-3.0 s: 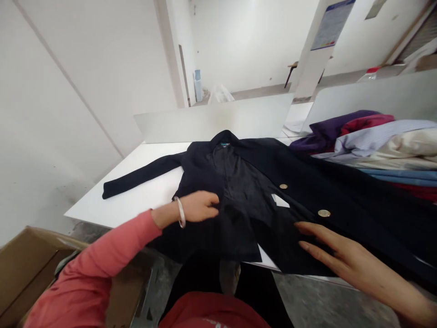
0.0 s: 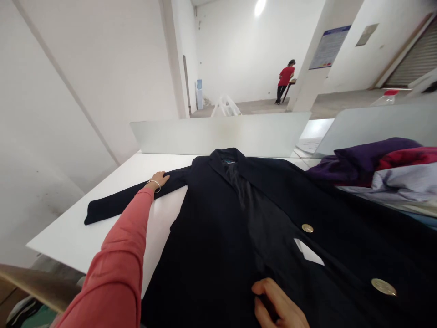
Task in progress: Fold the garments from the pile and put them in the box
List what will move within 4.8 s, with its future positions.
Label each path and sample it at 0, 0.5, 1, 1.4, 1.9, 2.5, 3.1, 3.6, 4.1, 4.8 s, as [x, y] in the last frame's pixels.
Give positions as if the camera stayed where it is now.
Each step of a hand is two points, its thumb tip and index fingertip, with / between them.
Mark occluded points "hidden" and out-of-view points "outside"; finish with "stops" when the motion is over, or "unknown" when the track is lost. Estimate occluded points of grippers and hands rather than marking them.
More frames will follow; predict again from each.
navy blazer with gold buttons: [242, 232] [238, 229] [240, 231] [254, 244] [258, 252] [253, 260] [246, 238] [245, 240] [250, 238] [253, 240]
left hand: [168, 176]/[167, 174] [164, 175]/[163, 173] [184, 221]/[187, 213] [165, 265]/[171, 247] [152, 310]/[166, 284] [147, 317]/[160, 287] outside/[172, 309] outside outside outside

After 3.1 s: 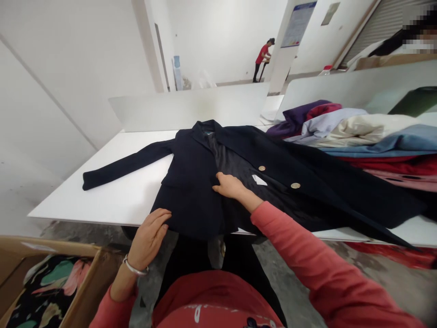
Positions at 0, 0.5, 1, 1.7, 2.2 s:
left hand: [164, 224]/[171, 216] [181, 237]/[187, 231] [234, 254]/[232, 227] [239, 244]/[240, 221] [238, 249]/[238, 221]
right hand: [214, 189]/[216, 181] [229, 182]/[225, 177] [238, 187]/[236, 183] [326, 190]/[339, 196] [244, 184]/[260, 196]

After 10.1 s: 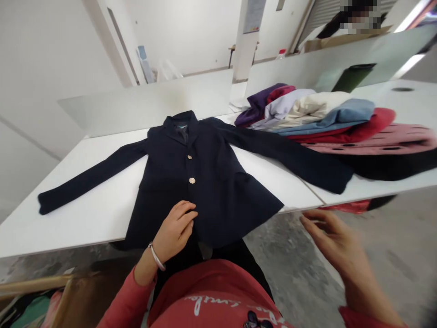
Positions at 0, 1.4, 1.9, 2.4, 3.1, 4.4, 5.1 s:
left hand: [190, 220]/[199, 215] [195, 223]/[196, 210] [231, 147]/[232, 147] [231, 150]/[230, 148] [235, 154]/[231, 150] [198, 162]/[200, 156] [185, 151]/[191, 147]
right hand: [302, 219]/[303, 216] [290, 208]/[286, 204] [291, 210]/[279, 201] [295, 210]/[285, 207] [261, 202]/[258, 187] [332, 157]/[344, 151] [334, 154]/[345, 154]

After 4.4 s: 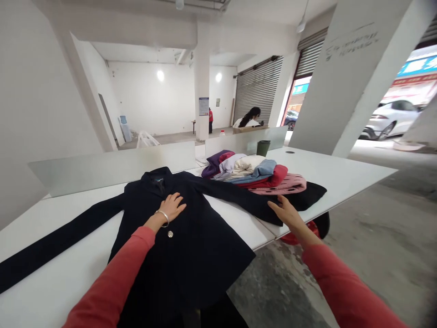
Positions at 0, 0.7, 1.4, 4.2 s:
navy blazer with gold buttons: [172, 228] [173, 217] [172, 218] [166, 229]
left hand: [177, 214]/[179, 208] [165, 204]/[170, 199] [164, 203]/[165, 198] unknown
right hand: [268, 201]/[274, 196] [271, 199]/[277, 198] [269, 192]/[270, 192] [197, 190]/[198, 185]

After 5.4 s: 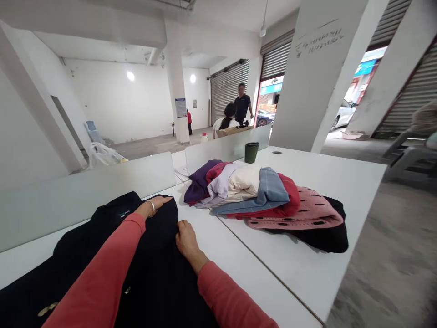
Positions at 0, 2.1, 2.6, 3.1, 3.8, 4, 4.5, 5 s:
navy blazer with gold buttons: [140, 292] [137, 319] [142, 309] [144, 306] [144, 300] [145, 300] [136, 324] [136, 324]
left hand: [176, 198]/[172, 206] [165, 200]/[167, 204] [174, 203]/[172, 207] [169, 206]/[170, 207] [165, 199]/[167, 202] [166, 200]/[167, 203] [170, 211]/[165, 200] [96, 245]/[94, 242]
right hand: [180, 236]/[175, 229] [175, 228]/[176, 232] [174, 228]/[174, 228] [177, 227]/[177, 228] [180, 230]/[181, 232] [180, 230]/[181, 233] [177, 234]/[169, 225] [178, 238]/[173, 232]

